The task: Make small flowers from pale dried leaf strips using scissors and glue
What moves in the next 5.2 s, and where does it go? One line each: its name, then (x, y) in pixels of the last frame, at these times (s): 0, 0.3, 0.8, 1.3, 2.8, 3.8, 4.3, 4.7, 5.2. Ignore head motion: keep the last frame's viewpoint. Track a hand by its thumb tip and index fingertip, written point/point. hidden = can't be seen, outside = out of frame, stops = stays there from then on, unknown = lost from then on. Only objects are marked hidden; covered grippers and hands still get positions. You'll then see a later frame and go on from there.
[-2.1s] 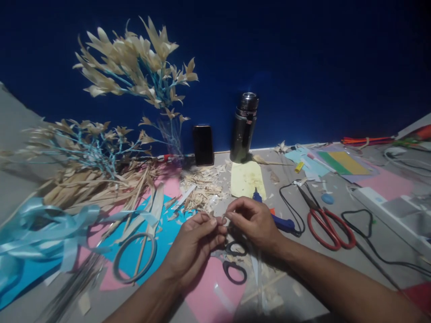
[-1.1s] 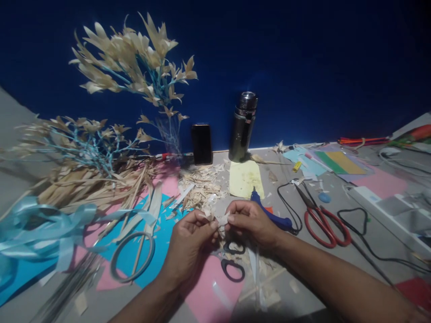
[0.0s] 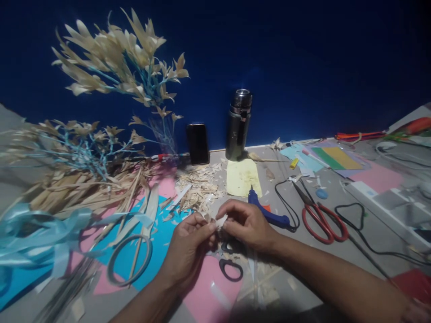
small pale dried-leaf flower: (218, 223) (219, 227) (218, 223) (219, 225) (214, 233) (217, 232) (218, 230) (217, 230) (214, 226)
left hand: (220, 223)/(208, 228) (222, 227)/(212, 230) (222, 228)/(219, 228) (223, 227)/(223, 234) (211, 234)/(218, 245) (214, 231)/(220, 232) (213, 229)/(220, 227) (211, 228)/(219, 231) (206, 227)/(216, 230)
right hand: (224, 226)/(219, 220) (223, 219)/(223, 223) (223, 219)/(221, 225) (223, 221)/(219, 228) (219, 230)/(221, 229) (224, 231)/(221, 233) (223, 223)/(228, 233) (223, 222)/(229, 234) (221, 226)/(225, 232)

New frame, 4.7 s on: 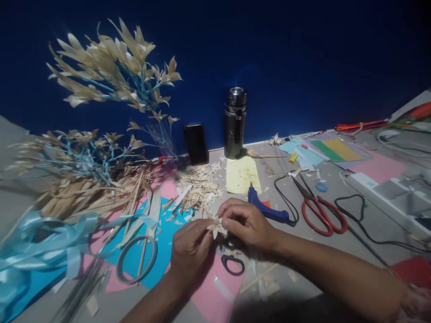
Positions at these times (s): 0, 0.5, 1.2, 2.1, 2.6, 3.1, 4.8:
small pale dried-leaf flower: (217, 228) (214, 225) (209, 221) (206, 212) (204, 203) (203, 198) (206, 200)
blue hot glue gun: (264, 208) (264, 208) (264, 208) (256, 201) (263, 201) (250, 199) hidden
left hand: (211, 226)/(220, 229) (206, 226)/(216, 228) (208, 222)/(213, 229) (214, 214)/(205, 223) (206, 205)/(197, 210) (207, 197)/(201, 208) (210, 202)/(204, 214)
right hand: (222, 221)/(228, 232) (220, 224)/(225, 230) (217, 226)/(222, 231) (255, 209)/(260, 205) (271, 207)/(269, 201) (247, 210)/(245, 212) unknown

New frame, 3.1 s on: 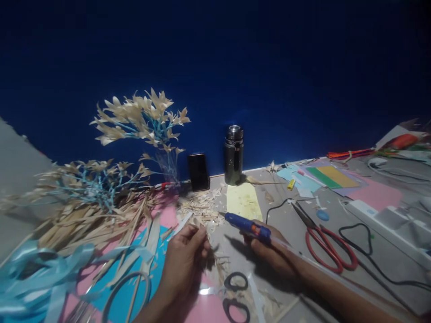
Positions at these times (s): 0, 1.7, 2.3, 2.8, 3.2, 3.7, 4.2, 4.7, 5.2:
small pale dried-leaf flower: (204, 226) (207, 229) (208, 228) (209, 227) (212, 229) (219, 241) (222, 246) (219, 254) (224, 254)
blue hot glue gun: (249, 227) hidden hidden hidden (253, 231) (249, 223) (261, 233) stops
left hand: (209, 225)/(202, 238) (212, 231)/(205, 244) (212, 230)/(206, 244) (212, 229)/(206, 245) (214, 231)/(208, 243) (224, 243)/(215, 247) (229, 250)/(220, 256) (224, 255)/(222, 260) (223, 258)/(219, 264)

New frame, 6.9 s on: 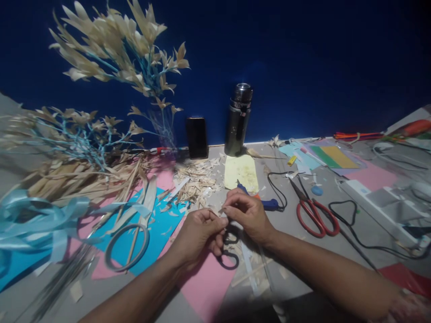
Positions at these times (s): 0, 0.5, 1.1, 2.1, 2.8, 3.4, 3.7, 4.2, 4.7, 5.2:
left hand: (232, 219)/(221, 228) (230, 220)/(220, 228) (227, 215)/(218, 224) (231, 226)/(225, 233) (229, 223)/(223, 228) (230, 222)/(221, 233) (231, 223)/(224, 232) (226, 221)/(227, 234) (223, 222)/(221, 244) (221, 221)/(229, 230)
right hand: (223, 209)/(224, 210) (223, 210)/(225, 211) (226, 212)/(227, 207) (231, 219)/(226, 222) (230, 215)/(227, 220) (229, 225)/(228, 224) (231, 220)/(228, 223) (229, 217)/(229, 219) (227, 222)/(230, 212) (229, 222)/(228, 221)

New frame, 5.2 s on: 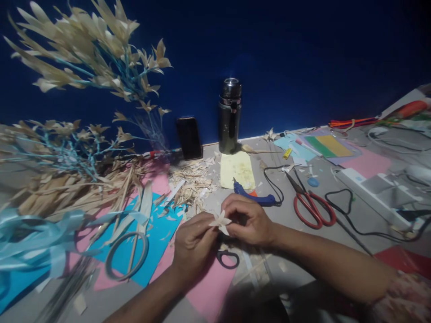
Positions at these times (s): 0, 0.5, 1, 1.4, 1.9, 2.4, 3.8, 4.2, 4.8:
small pale dried-leaf flower: (220, 222) (219, 220) (217, 223) (218, 225) (218, 222) (218, 223) (217, 222) (217, 219) (213, 216)
left hand: (218, 224)/(226, 233) (217, 222)/(217, 245) (221, 224)/(219, 248) (222, 227)/(219, 244) (220, 225)/(217, 241) (218, 223)/(218, 237) (218, 224)/(214, 241) (220, 221)/(218, 242) (204, 217)/(213, 222)
right hand: (225, 224)/(224, 224) (225, 221)/(223, 221) (221, 224)/(224, 226) (221, 223)/(223, 226) (223, 221)/(222, 221) (222, 224)/(222, 225) (225, 225)/(223, 227) (225, 221)/(225, 222) (223, 226)/(212, 220)

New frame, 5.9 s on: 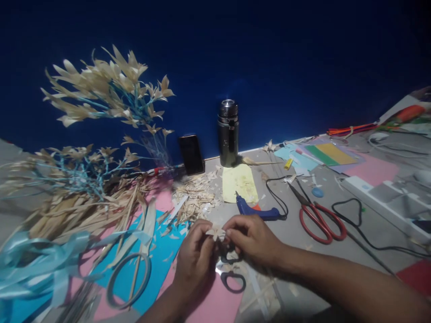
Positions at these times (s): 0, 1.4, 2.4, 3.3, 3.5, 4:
small pale dried-leaf flower: (216, 232) (223, 237) (222, 234) (224, 239) (222, 239) (215, 232)
left hand: (214, 233)/(218, 241) (221, 238)/(222, 250) (223, 237)/(218, 239) (225, 238)/(221, 243) (222, 238)/(221, 245) (219, 230)/(216, 238)
right hand: (226, 234)/(221, 238) (224, 231)/(231, 235) (228, 225)/(230, 230) (224, 235)/(226, 239) (223, 235)/(225, 239) (227, 224)/(231, 227)

